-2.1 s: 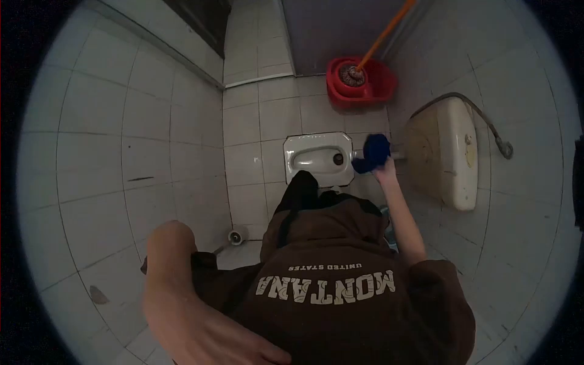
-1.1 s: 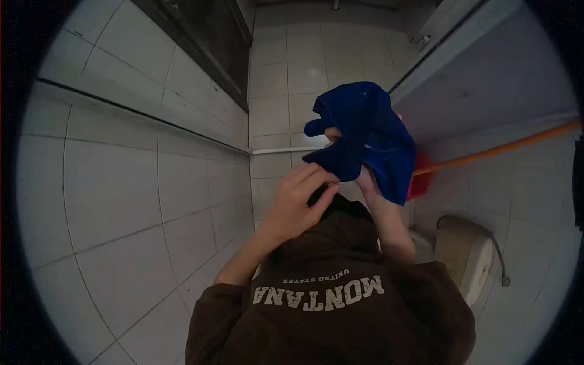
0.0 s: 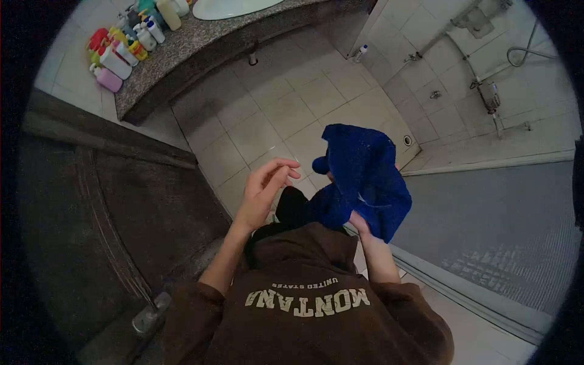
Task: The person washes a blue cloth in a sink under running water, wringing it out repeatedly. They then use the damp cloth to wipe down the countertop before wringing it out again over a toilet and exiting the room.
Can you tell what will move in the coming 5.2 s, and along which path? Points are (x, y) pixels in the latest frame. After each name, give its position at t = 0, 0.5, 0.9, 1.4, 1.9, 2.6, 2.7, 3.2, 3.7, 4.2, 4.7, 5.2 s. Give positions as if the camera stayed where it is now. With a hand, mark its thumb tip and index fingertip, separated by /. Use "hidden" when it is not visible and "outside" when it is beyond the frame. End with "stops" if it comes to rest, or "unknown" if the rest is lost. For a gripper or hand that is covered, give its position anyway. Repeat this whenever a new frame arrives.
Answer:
blue cloth: (363, 181) (352, 23) outside outside outside outside outside outside outside (251, 10) outside outside
left hand: (286, 164)/(300, 166) (285, 20)/(290, 26) (246, 1)/(246, 4) outside outside outside outside outside outside outside outside outside
right hand: (386, 166)/(356, 152) (378, 24)/(347, 12) outside outside outside outside outside outside outside (252, 1)/(249, 5) outside outside

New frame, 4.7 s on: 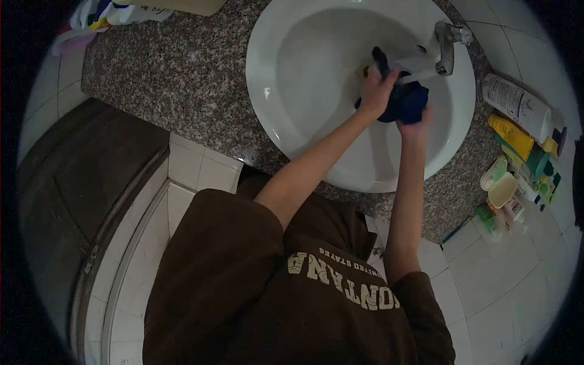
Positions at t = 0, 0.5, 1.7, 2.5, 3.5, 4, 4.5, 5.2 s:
blue cloth: (401, 97) (414, 96) (406, 98) (397, 105) (420, 138) (404, 103) (399, 103) (390, 104)
left hand: (397, 70)/(391, 71) (405, 77)/(412, 87) (401, 69)/(413, 78) (385, 84)/(380, 86) (386, 52)/(394, 57) (417, 73)/(422, 69) (415, 76)/(408, 48) (413, 73)/(406, 78)
right hand: (425, 96)/(412, 84) (422, 84)/(418, 81) (390, 106)/(425, 93) (412, 84)/(405, 81) (447, 157)/(439, 144) (411, 94)/(411, 89) (419, 100)/(409, 103) (418, 99)/(405, 107)

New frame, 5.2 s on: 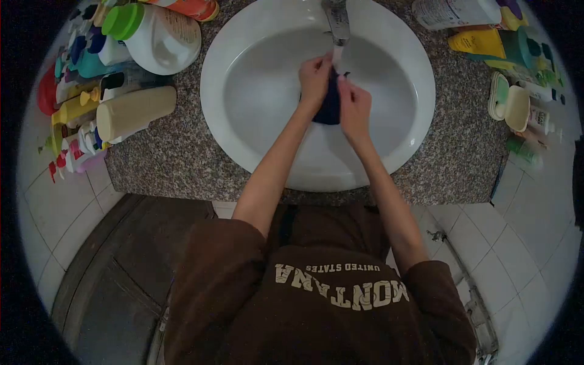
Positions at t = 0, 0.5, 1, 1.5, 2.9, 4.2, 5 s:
blue cloth: (329, 99) (325, 104) (325, 92) (334, 99) (314, 96) (354, 82) (352, 95)
left hand: (332, 59)/(334, 67) (334, 65)/(338, 69) (333, 64)/(332, 61) (328, 74)/(337, 82) (332, 67)/(336, 72) (330, 68)/(331, 66) (328, 60)/(339, 64)
right hand: (344, 79)/(342, 93) (339, 61)/(340, 72) (343, 74)/(334, 82) (338, 75)/(338, 84) (338, 70)/(344, 79) (387, 78)/(380, 73) (376, 77)/(364, 83)

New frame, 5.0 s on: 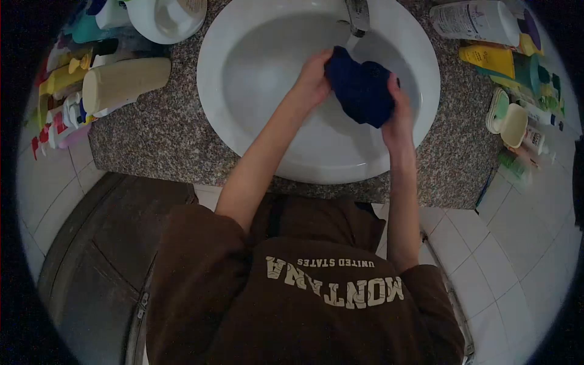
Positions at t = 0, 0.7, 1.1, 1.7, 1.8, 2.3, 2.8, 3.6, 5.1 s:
blue cloth: (361, 89) (339, 100) (343, 91) (351, 84) (341, 82) (340, 84) (344, 84) (363, 90) (338, 86)
left hand: (341, 48)/(352, 55) (350, 55)/(348, 70) (350, 59)/(344, 46) (357, 63)/(357, 73) (345, 56)/(347, 65) (339, 56)/(341, 63) (344, 65)/(345, 68) (339, 46)/(361, 58) (371, 69)/(372, 78)
right hand: (390, 74)/(375, 78) (354, 53)/(352, 63) (351, 74)/(344, 71) (374, 64)/(372, 63) (355, 63)/(356, 65) (351, 56)/(353, 63) (358, 59)/(347, 59) (356, 80)/(361, 79) (374, 82)/(365, 85)

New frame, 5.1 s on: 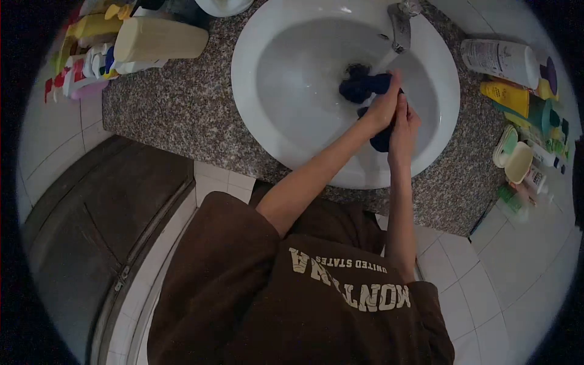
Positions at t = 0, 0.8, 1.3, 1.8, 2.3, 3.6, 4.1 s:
blue cloth: (370, 94) (374, 87) (367, 77) (389, 92) (412, 109) (377, 82) (391, 83)
left hand: (403, 86)/(401, 94) (386, 65)/(400, 71) (382, 59)/(398, 68) (385, 73)/(402, 77) (393, 64)/(408, 75) (368, 68)/(383, 75) (387, 62)/(401, 76)
right hand: (405, 98)/(394, 99) (395, 68)/(400, 81) (388, 69)/(392, 84) (406, 79)/(403, 81) (419, 125)/(438, 112) (386, 67)/(387, 75) (395, 76)/(390, 76)

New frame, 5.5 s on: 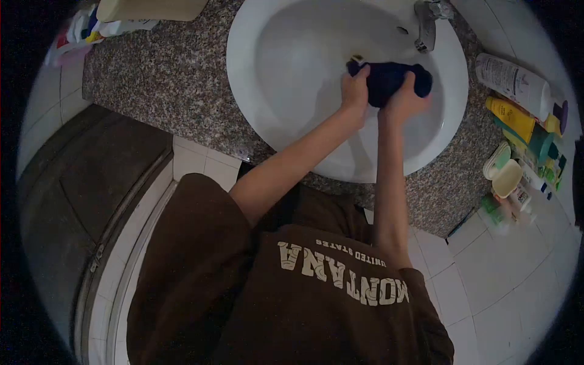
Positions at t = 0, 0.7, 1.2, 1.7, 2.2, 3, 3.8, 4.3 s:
blue cloth: (387, 80) (394, 90) (372, 66) (392, 77) (382, 74) (395, 81) (381, 121) (452, 138)
chrome faucet handle: (442, 10) (442, 10) (442, 10) (442, 10) (442, 10) (435, 6) (463, 19) hidden
left hand: (367, 63)/(374, 70) (387, 58)/(385, 63) (410, 87)/(393, 46) (388, 55)/(400, 69) (374, 65)/(371, 62) (392, 56)/(404, 63) (455, 124)/(443, 118) unknown
right hand: (407, 71)/(415, 71) (419, 79)/(417, 77) (399, 77)/(388, 68) (386, 62)/(398, 56) (394, 53)/(395, 56) (430, 10)/outside (426, 121)/(409, 93) (455, 148)/(432, 112)

